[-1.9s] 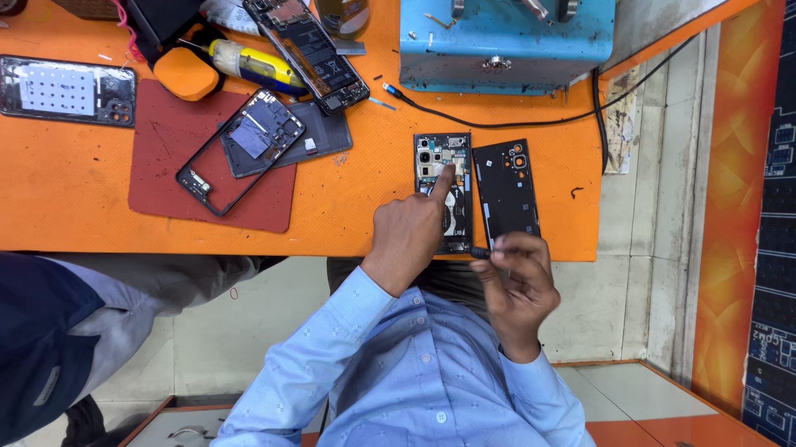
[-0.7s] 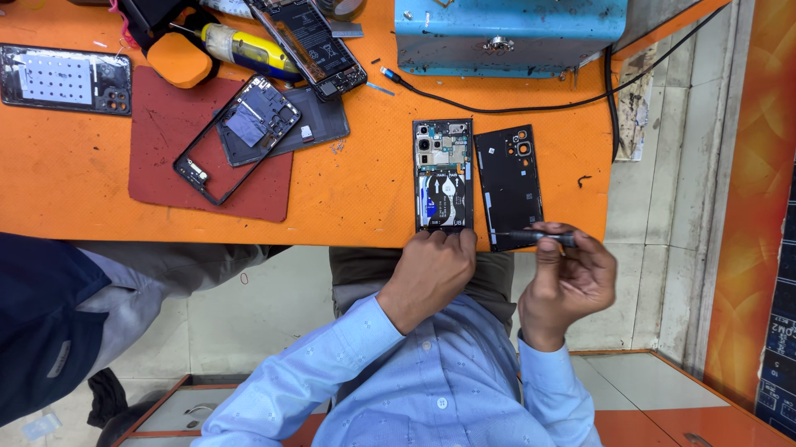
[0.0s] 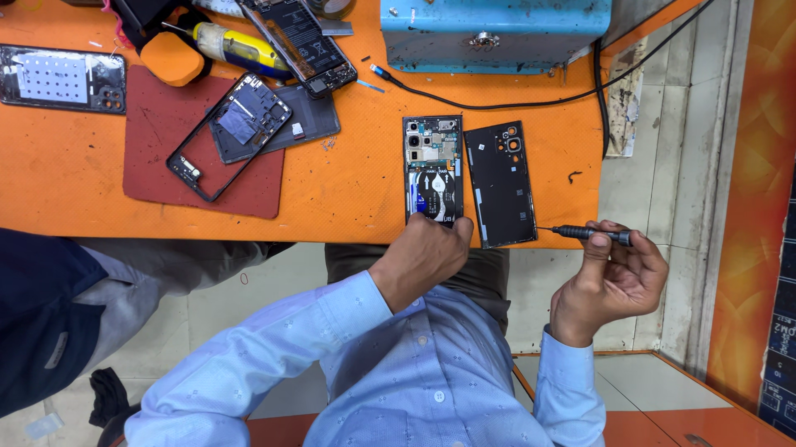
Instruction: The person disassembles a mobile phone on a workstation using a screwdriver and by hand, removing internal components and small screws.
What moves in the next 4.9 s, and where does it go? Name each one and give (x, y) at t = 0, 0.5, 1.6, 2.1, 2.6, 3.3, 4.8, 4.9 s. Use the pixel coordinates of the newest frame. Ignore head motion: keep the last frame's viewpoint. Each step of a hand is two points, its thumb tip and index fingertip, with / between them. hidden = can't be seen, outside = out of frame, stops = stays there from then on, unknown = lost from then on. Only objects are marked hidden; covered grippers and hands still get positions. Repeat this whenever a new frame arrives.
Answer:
dark precision screwdriver: (590, 233) (591, 239) (465, 240) (441, 246) (443, 238) (450, 241) stops
left hand: (447, 242)/(442, 246) (446, 241)/(441, 241) (429, 248)/(425, 234) (423, 245)/(421, 233) (429, 246)/(430, 234) (432, 247)/(433, 240) (434, 250)/(429, 249) (433, 249)/(429, 251)
right hand: (599, 231)/(632, 233) (604, 236)/(636, 238) (465, 245)/(490, 234) (435, 250)/(451, 250) (450, 237)/(449, 236) (454, 245)/(461, 243) (445, 248)/(462, 241) (452, 244)/(458, 242)

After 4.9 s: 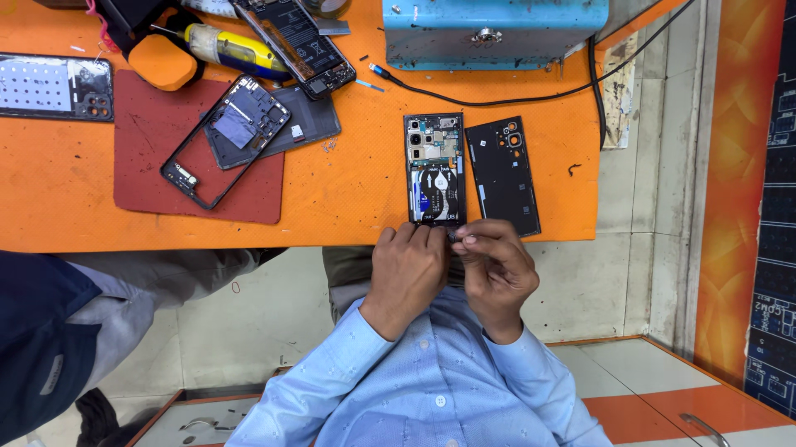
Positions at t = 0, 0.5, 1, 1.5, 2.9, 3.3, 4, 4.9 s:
dark precision screwdriver: (459, 237) (519, 173) (555, 204) (597, 209) (457, 227) (437, 226) (448, 215) (451, 208)
left hand: (439, 246)/(434, 248) (438, 253)/(438, 247) (448, 241)/(442, 240) (492, 205)/(489, 199) (418, 242)/(415, 220) (428, 230)/(425, 219) (432, 230)/(430, 221) (427, 234)/(425, 221)
right hand: (460, 239)/(467, 237) (534, 171)/(565, 164) (571, 201)/(599, 199) (616, 205)/(642, 208) (457, 227)/(476, 228) (436, 222)/(446, 224) (444, 213)/(447, 214) (452, 214)/(463, 209)

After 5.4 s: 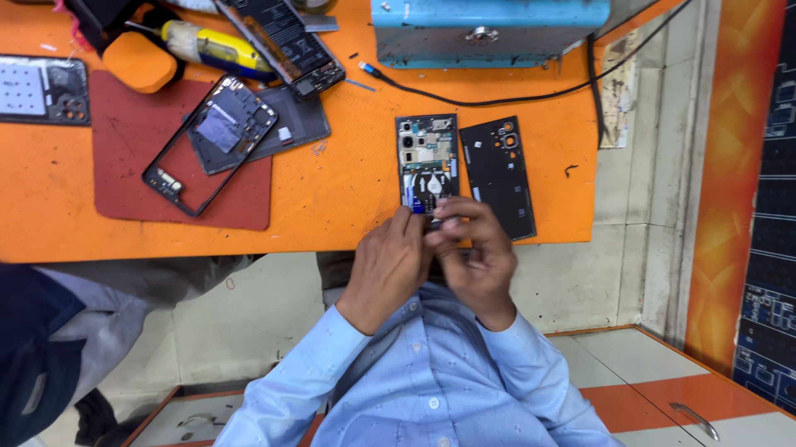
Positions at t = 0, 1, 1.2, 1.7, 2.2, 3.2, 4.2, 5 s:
dark precision screwdriver: (440, 222) (466, 237) (516, 229) (534, 231) (535, 232) (473, 231) (469, 233) (434, 235)
left hand: (425, 241)/(417, 229) (418, 244)/(417, 235) (422, 240)/(423, 232) (423, 231)/(425, 220) (429, 232)/(427, 226) (411, 252)/(417, 236) (419, 253)/(407, 226) (392, 246)/(397, 229)
right hand: (437, 235)/(448, 230) (459, 232)/(475, 230) (513, 227)/(541, 224) (528, 226)/(555, 226) (534, 225)/(560, 226) (475, 235)/(498, 233) (473, 235)/(500, 236) (438, 240)/(461, 238)

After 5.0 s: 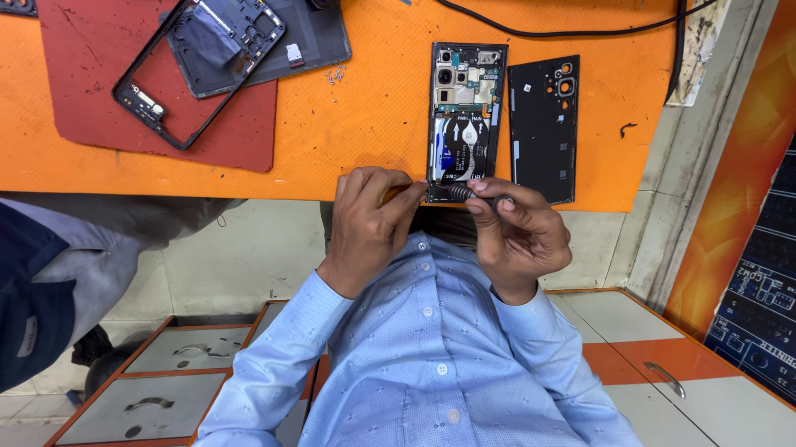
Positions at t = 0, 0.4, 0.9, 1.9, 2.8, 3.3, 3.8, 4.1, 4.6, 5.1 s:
dark precision screwdriver: (473, 195) (443, 197) (442, 184) hidden hidden hidden hidden (445, 171) (451, 187) (458, 205)
opened smartphone with exposed internals: (465, 123) (465, 122) (465, 122) (469, 128) (456, 105) (458, 105) (459, 105) (459, 106) (475, 119) (460, 143)
left hand: (416, 202)/(425, 183) (415, 202)/(424, 181) (418, 201)/(419, 188) (413, 215)/(414, 204) (411, 170)/(412, 158) unknown
right hand: (476, 200)/(505, 202) (426, 203)/(441, 206) (432, 181)/(439, 188) (446, 195)/(435, 196) (416, 175)/(426, 167) (394, 138)/(387, 138) (414, 145)/(413, 142) (440, 170)/(437, 172) (457, 195)/(456, 195) (456, 205)/(478, 201)

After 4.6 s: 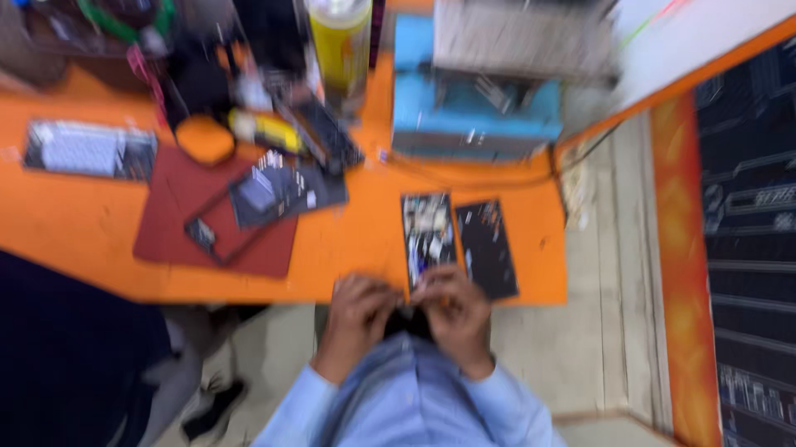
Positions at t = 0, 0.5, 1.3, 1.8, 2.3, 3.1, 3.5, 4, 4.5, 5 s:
dark precision screwdriver: (422, 289) (426, 299) (436, 290) (488, 297) (544, 297) (558, 294) (567, 296) (574, 299) (566, 290) (563, 291)
opened smartphone with exposed internals: (430, 242) (423, 258) (420, 248) (427, 250) (433, 245) (427, 247) (433, 242) (437, 233) (428, 245) (425, 246)
left hand: (392, 305)/(394, 299) (397, 315)/(401, 304) (405, 306)/(402, 296) (410, 309)/(410, 306) (402, 307)/(407, 300) (401, 304)/(403, 300) (414, 278)/(417, 258) (450, 267)/(469, 246) (413, 298)/(407, 294) (398, 299)/(399, 294)
right hand: (425, 293)/(424, 291) (425, 300)/(438, 293) (437, 292)/(452, 283) (491, 298)/(520, 292) (548, 296)/(581, 295) (566, 294)/(600, 294) (575, 296)/(608, 298) (581, 299)/(611, 301) (569, 289)/(594, 293) (565, 290)/(592, 294)

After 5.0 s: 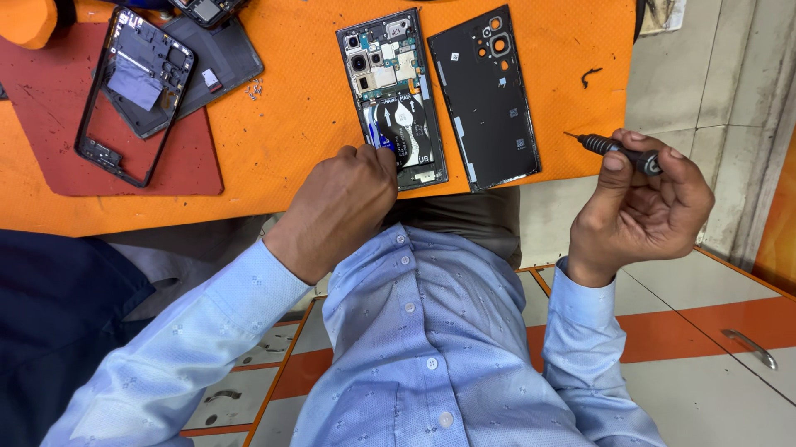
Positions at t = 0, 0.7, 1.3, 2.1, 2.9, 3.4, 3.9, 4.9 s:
dark precision screwdriver: (616, 149) (614, 151) (625, 145) (406, 199) (350, 214) (356, 200) (363, 197) (362, 189)
left hand: (363, 187)/(363, 180) (386, 177)/(376, 163) (493, 126)/(507, 109) (387, 205)/(374, 184) (375, 200)/(363, 185) (377, 205)/(363, 189) (375, 204)/(362, 192) (370, 202)/(363, 192)
right hand: (620, 147)/(668, 151) (615, 149)/(662, 155) (611, 148)/(668, 144) (408, 202)/(424, 191) (357, 206)/(352, 210) (359, 197)/(357, 202) (358, 199)/(360, 202) (363, 193)/(364, 191)

